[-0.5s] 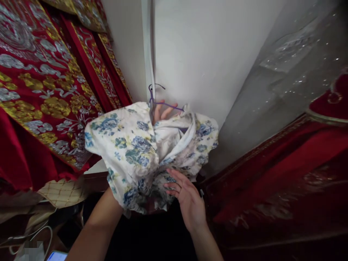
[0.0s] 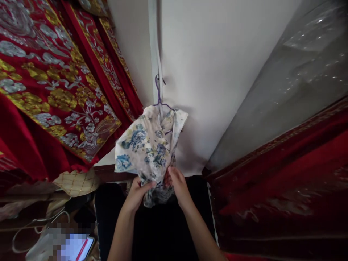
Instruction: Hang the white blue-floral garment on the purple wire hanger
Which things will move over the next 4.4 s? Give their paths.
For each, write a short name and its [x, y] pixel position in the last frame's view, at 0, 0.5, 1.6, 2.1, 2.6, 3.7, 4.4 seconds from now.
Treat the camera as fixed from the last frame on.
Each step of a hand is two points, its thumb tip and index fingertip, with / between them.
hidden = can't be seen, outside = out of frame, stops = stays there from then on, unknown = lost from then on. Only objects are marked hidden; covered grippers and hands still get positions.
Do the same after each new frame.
white blue-floral garment: [152, 154] [147, 154] [163, 148] [160, 152] [161, 154] [162, 175] [154, 160]
left hand: [152, 181]/[150, 176] [139, 180]/[137, 176] [172, 179]/[173, 180] [159, 116]/[159, 114] [118, 160]/[118, 163] [143, 188]/[139, 195] [127, 137]/[126, 138]
right hand: [170, 167]/[169, 174] [161, 166]/[164, 177] [166, 110]/[162, 119] [161, 118]/[161, 126] [164, 170]/[166, 180] [175, 144]/[164, 137] [179, 140]/[180, 141]

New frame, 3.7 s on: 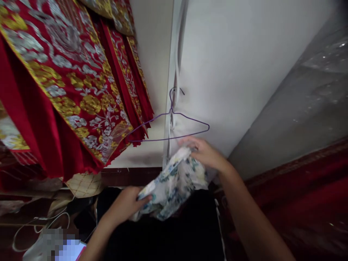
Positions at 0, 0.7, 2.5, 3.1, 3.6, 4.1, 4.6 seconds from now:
white blue-floral garment: [173, 185] [165, 169] [171, 162] [159, 199] [129, 197] [166, 160] [167, 165]
purple wire hanger: [171, 123] [171, 123] [177, 117] [129, 146] [148, 165] [183, 114] [189, 122]
left hand: [153, 197]/[147, 204] [140, 142]/[138, 143] [125, 132]/[134, 131] [133, 128]/[144, 135] [175, 147]/[175, 142] unknown
right hand: [189, 154]/[177, 146] [191, 150]/[193, 152] [226, 135]/[212, 134] [209, 240]/[177, 201] [176, 176]/[180, 147] [200, 143]/[209, 117] [176, 178]/[174, 190]

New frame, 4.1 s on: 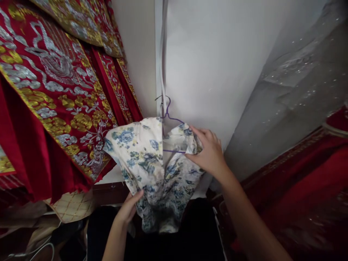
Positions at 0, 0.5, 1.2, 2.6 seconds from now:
white blue-floral garment: [158, 170] [160, 175] [172, 169] [170, 168]
purple wire hanger: [167, 127] [172, 134] stops
right hand: [188, 151]/[193, 127] [170, 188]/[168, 201] [170, 200]/[175, 215] [179, 144]/[174, 153]

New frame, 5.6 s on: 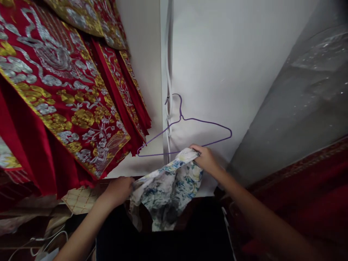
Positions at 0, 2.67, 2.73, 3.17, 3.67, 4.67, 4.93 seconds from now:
white blue-floral garment: [167, 187] [156, 213] [129, 208] [151, 187] [165, 174] [174, 165] [174, 166]
purple wire hanger: [183, 131] [146, 158] [141, 149] [153, 143] [171, 134] stops
left hand: [134, 186]/[137, 188] [149, 140]/[158, 146] [146, 130]/[158, 137] unknown
right hand: [193, 156]/[187, 154] [193, 193]/[192, 199] [195, 192]/[194, 198] [198, 213]/[198, 219] [180, 182]/[174, 200] [175, 180]/[173, 186] [178, 135]/[175, 141]

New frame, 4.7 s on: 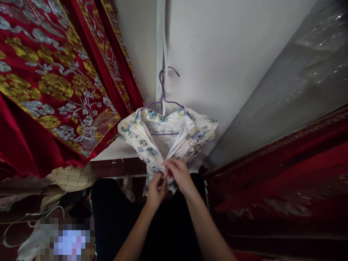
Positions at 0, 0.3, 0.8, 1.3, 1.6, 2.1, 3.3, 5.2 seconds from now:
white blue-floral garment: [166, 145] [166, 145] [167, 149] [168, 145] [178, 151] [162, 172] [163, 156] [179, 136]
purple wire hanger: [164, 112] [164, 112] [164, 112] [164, 112] [164, 112] [164, 112] [164, 112] [158, 93]
left hand: [166, 180]/[165, 183] [173, 178]/[172, 181] [170, 115]/[170, 116] unknown
right hand: [166, 159]/[164, 164] [173, 113]/[168, 120] [170, 124]/[169, 131] [170, 160]/[169, 166] [175, 167]/[176, 173] [178, 152]/[169, 166] [192, 137]/[189, 137] unknown

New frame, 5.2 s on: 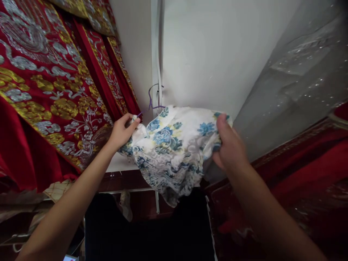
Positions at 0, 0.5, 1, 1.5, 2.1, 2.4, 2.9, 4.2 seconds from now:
white blue-floral garment: [173, 149] [147, 197] [100, 210] [159, 162] [157, 163] [151, 165] [152, 163] [158, 161]
purple wire hanger: [152, 110] [122, 149] [119, 170] [176, 120] [161, 126] stops
left hand: [139, 120]/[138, 122] [127, 118]/[129, 129] [162, 144]/[145, 147] [118, 134]/[127, 134] [142, 190]/[140, 185] [148, 196]/[146, 189] [150, 199]/[140, 189] [151, 127]/[152, 128]

